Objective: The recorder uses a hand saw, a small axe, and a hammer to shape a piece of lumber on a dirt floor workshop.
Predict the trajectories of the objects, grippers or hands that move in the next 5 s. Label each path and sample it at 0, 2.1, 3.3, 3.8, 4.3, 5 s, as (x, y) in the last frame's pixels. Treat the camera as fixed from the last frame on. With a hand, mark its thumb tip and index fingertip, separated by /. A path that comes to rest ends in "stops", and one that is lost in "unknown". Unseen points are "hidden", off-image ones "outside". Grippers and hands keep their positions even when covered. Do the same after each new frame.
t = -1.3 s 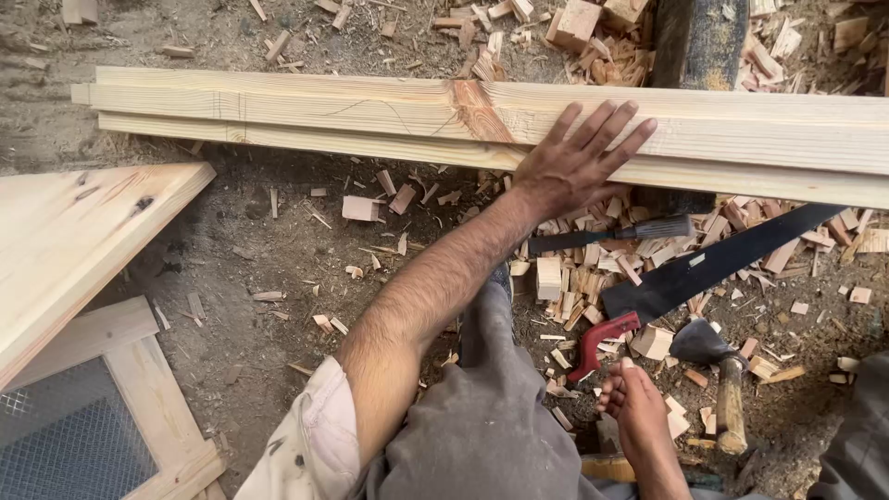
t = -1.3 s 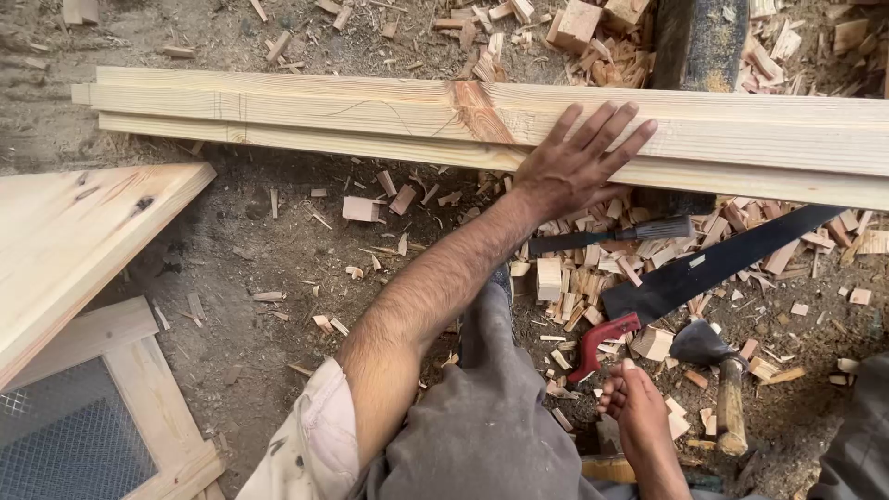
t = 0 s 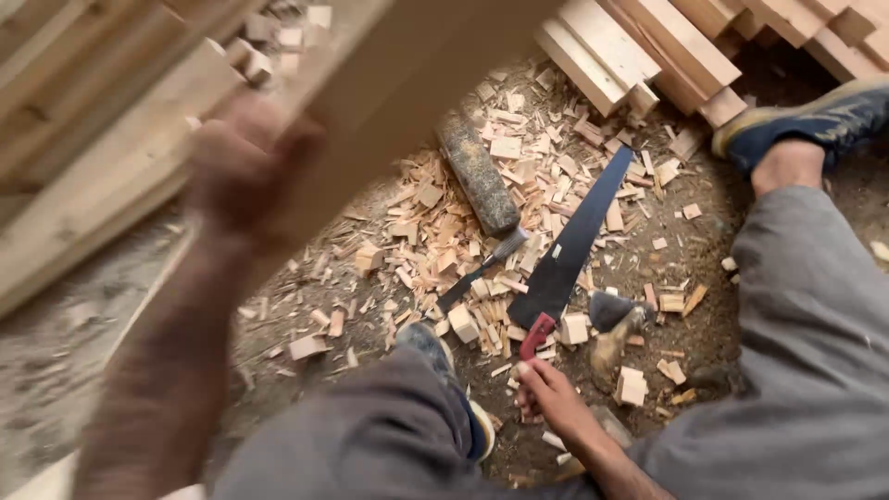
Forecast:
long pale grooved lumber: (354, 118) (190, 191) (237, 126) (197, 169) (188, 175) (205, 159)
red-handled hand saw: (565, 261) (565, 261) (565, 261) (536, 217) (542, 214) (550, 206)
right hand: (523, 368)/(518, 383) (312, 126)/(289, 89) (568, 311)/(555, 319) (497, 310)/(516, 313) (500, 307)/(512, 305) (497, 294)/(510, 307)

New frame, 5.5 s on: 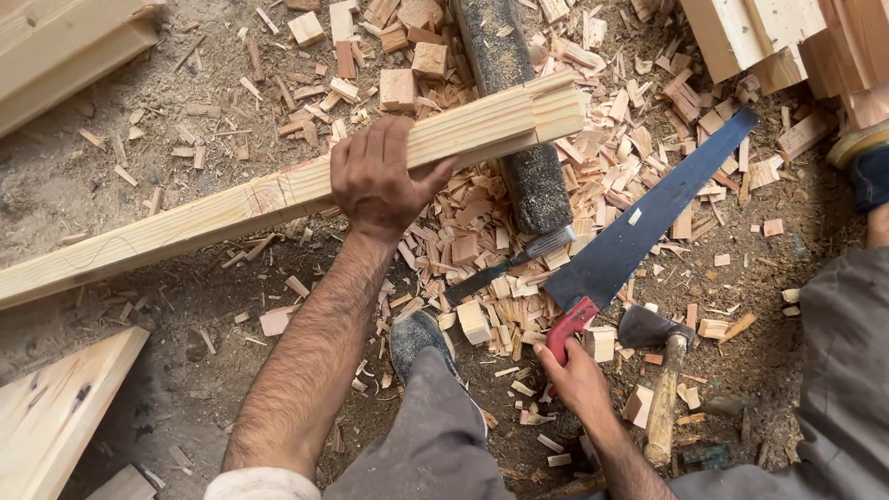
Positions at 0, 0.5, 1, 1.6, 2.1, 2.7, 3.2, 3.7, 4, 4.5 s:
long pale grooved lumber: (236, 211) (235, 212) (237, 210) (237, 209) (238, 210) (244, 208) (251, 207) (249, 208) (247, 212) (229, 229)
red-handled hand saw: (628, 240) (627, 240) (629, 239) (629, 239) (629, 239) (629, 240) (632, 238) (634, 236) (634, 235) (652, 238)
right hand: (540, 348)/(554, 362) (541, 348)/(552, 362) (540, 347)/(551, 359) (539, 346)/(550, 360) (539, 346)/(551, 360) (539, 345)/(552, 353) (541, 341)/(550, 348) (542, 340)/(552, 350) (542, 338)/(552, 346) (552, 331)/(564, 323)

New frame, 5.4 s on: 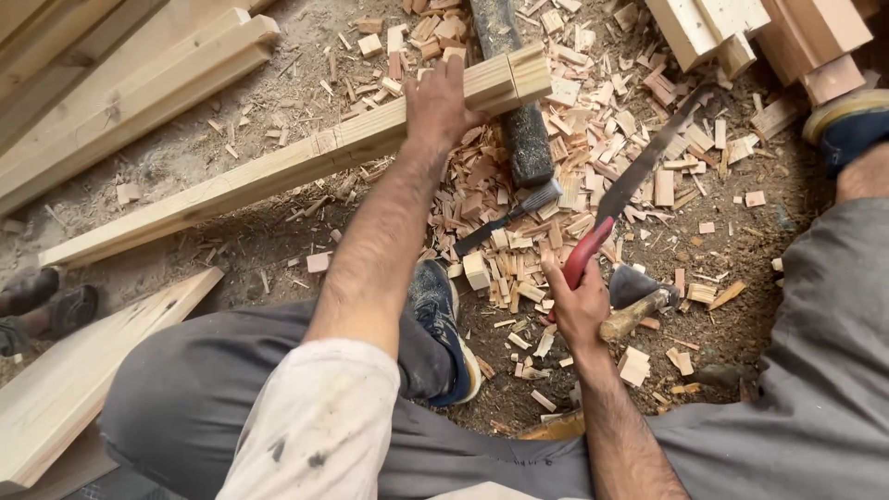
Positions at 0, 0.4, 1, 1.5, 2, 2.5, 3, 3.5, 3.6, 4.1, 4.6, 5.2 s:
long pale grooved lumber: (292, 167) (301, 187) (289, 185) (294, 165) (301, 158) (290, 160) (297, 158) (290, 182) (286, 181) (302, 183) (302, 173) (290, 189)
red-handled hand saw: (625, 187) (604, 178) (541, 142) (544, 124) (545, 173) (528, 106) (613, 303) (594, 182) (588, 171) (548, 178) (525, 120) (508, 107)
left hand: (488, 118)/(459, 66) (496, 156)/(479, 102) (506, 148)/(473, 86) (510, 135)/(471, 77) (509, 123)/(467, 76) (506, 115)/(465, 71) (506, 113)/(466, 80) (508, 140)/(479, 96) (504, 147)/(481, 94) (507, 160)/(495, 82) (505, 148)/(494, 85) (503, 166)/(497, 89)
right hand: (547, 266)/(562, 272) (522, 294)/(538, 297) (555, 272)/(551, 280) (561, 248)/(556, 271) (573, 300)/(569, 325) (544, 213)/(545, 244) (644, 470)/(629, 476) (598, 330)/(592, 340) (596, 322)/(588, 335) (585, 328)/(580, 346) (557, 234)/(557, 264) (547, 224)/(551, 255)

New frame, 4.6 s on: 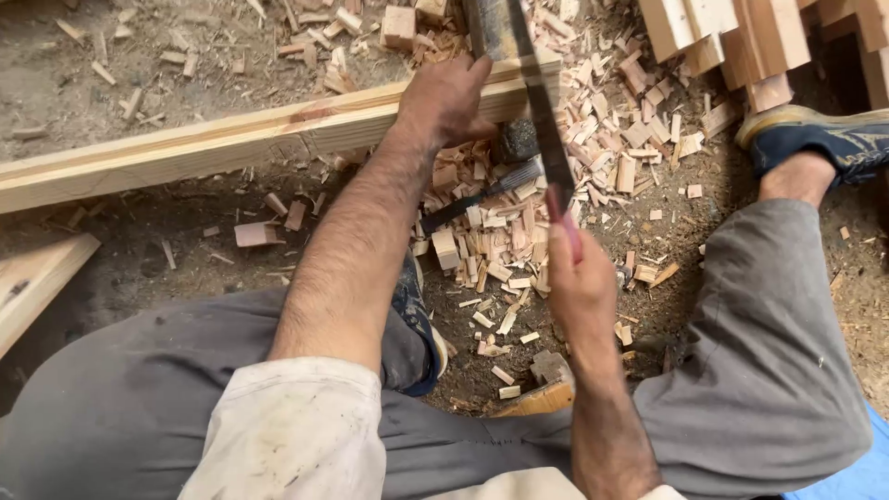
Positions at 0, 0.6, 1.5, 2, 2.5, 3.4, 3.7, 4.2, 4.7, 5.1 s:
long pale grooved lumber: (250, 142) (234, 161) (235, 161) (250, 141) (258, 157) (259, 168) (251, 144) (262, 130) (264, 120) (261, 120)
red-handled hand saw: (542, 111) (521, 91) (557, 212) (576, 226) (600, 184) (641, 115) stops
small axe (adze) with wooden handle: (621, 294) (621, 294) (621, 294) (621, 294) (621, 294) (601, 291) (612, 261) (632, 149) (667, 130) (719, 137)
left hand: (492, 135)/(484, 65) (488, 154)/(491, 70) (487, 118)/(482, 72) (495, 108)/(472, 89) (491, 146)/(482, 89) (497, 166)/(489, 87) (486, 117)/(484, 72) (490, 119)/(479, 56) (490, 111)/(479, 49) (487, 112)/(479, 53)
right hand: (561, 233)/(555, 262) (552, 222)/(551, 253) (586, 339)/(580, 333) (594, 368)/(584, 369) unknown

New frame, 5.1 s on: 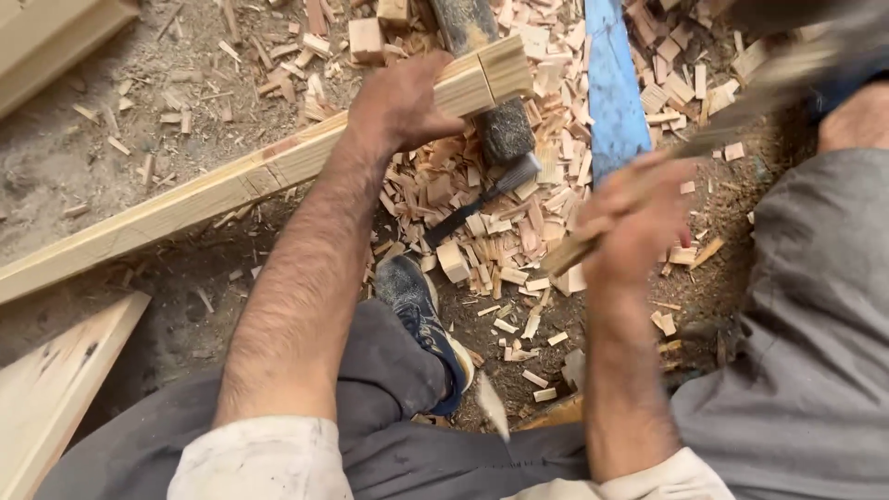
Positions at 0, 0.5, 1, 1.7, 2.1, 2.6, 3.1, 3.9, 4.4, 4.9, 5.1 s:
long pale grooved lumber: (236, 187) (230, 188) (227, 192) (234, 188) (234, 194) (233, 189) (228, 194) (238, 216) (236, 204) stops
small axe (adze) with wooden handle: (715, 132) (569, 147) (538, 167) (685, 132) (696, 132) (544, 149) (553, 167) (576, 196) (569, 139) (631, 107) (572, 124)
left hand: (462, 127)/(445, 64) (461, 126)/(441, 67) (458, 124)/(438, 65) (456, 126)/(438, 68) (453, 127)/(434, 77) (451, 127)/(435, 75) (447, 122)/(431, 64) (477, 146)/(431, 86) (403, 98)/(383, 88) stops
right hand: (628, 167)/(594, 173) (600, 161)/(566, 182) (558, 180)/(530, 198) (651, 166)/(604, 177) (653, 159)/(610, 166) (554, 171)/(531, 188) (568, 179)/(532, 194) (587, 220)/(556, 233) (593, 184)/(558, 204) (676, 154)/(614, 173) (617, 170)/(569, 197)

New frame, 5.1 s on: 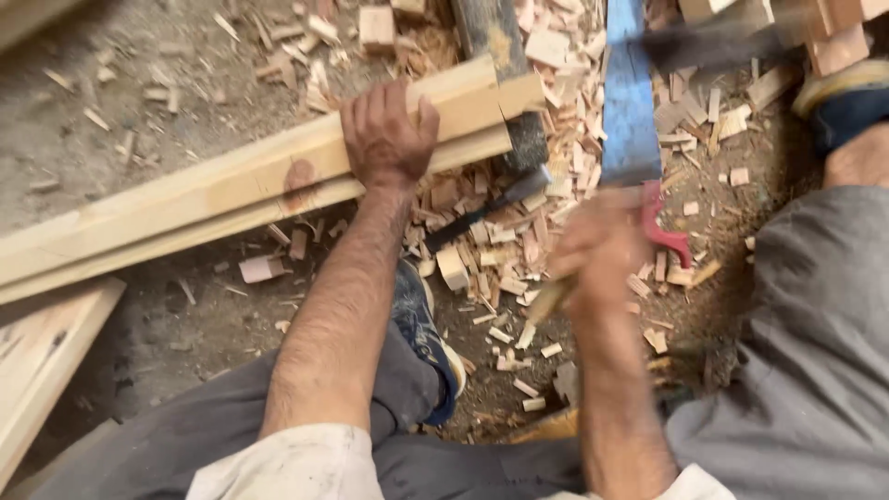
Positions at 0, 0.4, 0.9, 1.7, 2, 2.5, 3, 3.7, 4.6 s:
long pale grooved lumber: (243, 189) (240, 186) (232, 186) (234, 180) (238, 180) (232, 178) stops
small axe (adze) with wooden handle: (646, 153) (642, 148) (559, 155) (592, 153) (707, 143) (573, 155) (558, 146) (673, 128) (526, 163)
left hand: (421, 92)/(399, 78) (409, 89)/(390, 77) (408, 90)/(389, 77) (406, 86)/(385, 72) (407, 86)/(386, 73) (405, 81)/(382, 64) (400, 76)/(384, 72) (399, 84)/(374, 61) (395, 79)/(374, 63)
right hand: (651, 186)/(599, 209) (647, 183)/(601, 193) (586, 183)/(552, 200) (601, 181)/(564, 198) (658, 174)/(606, 181) (579, 180)/(543, 191) (580, 176)/(543, 191) (617, 174)/(577, 184) (543, 185)/(513, 193)

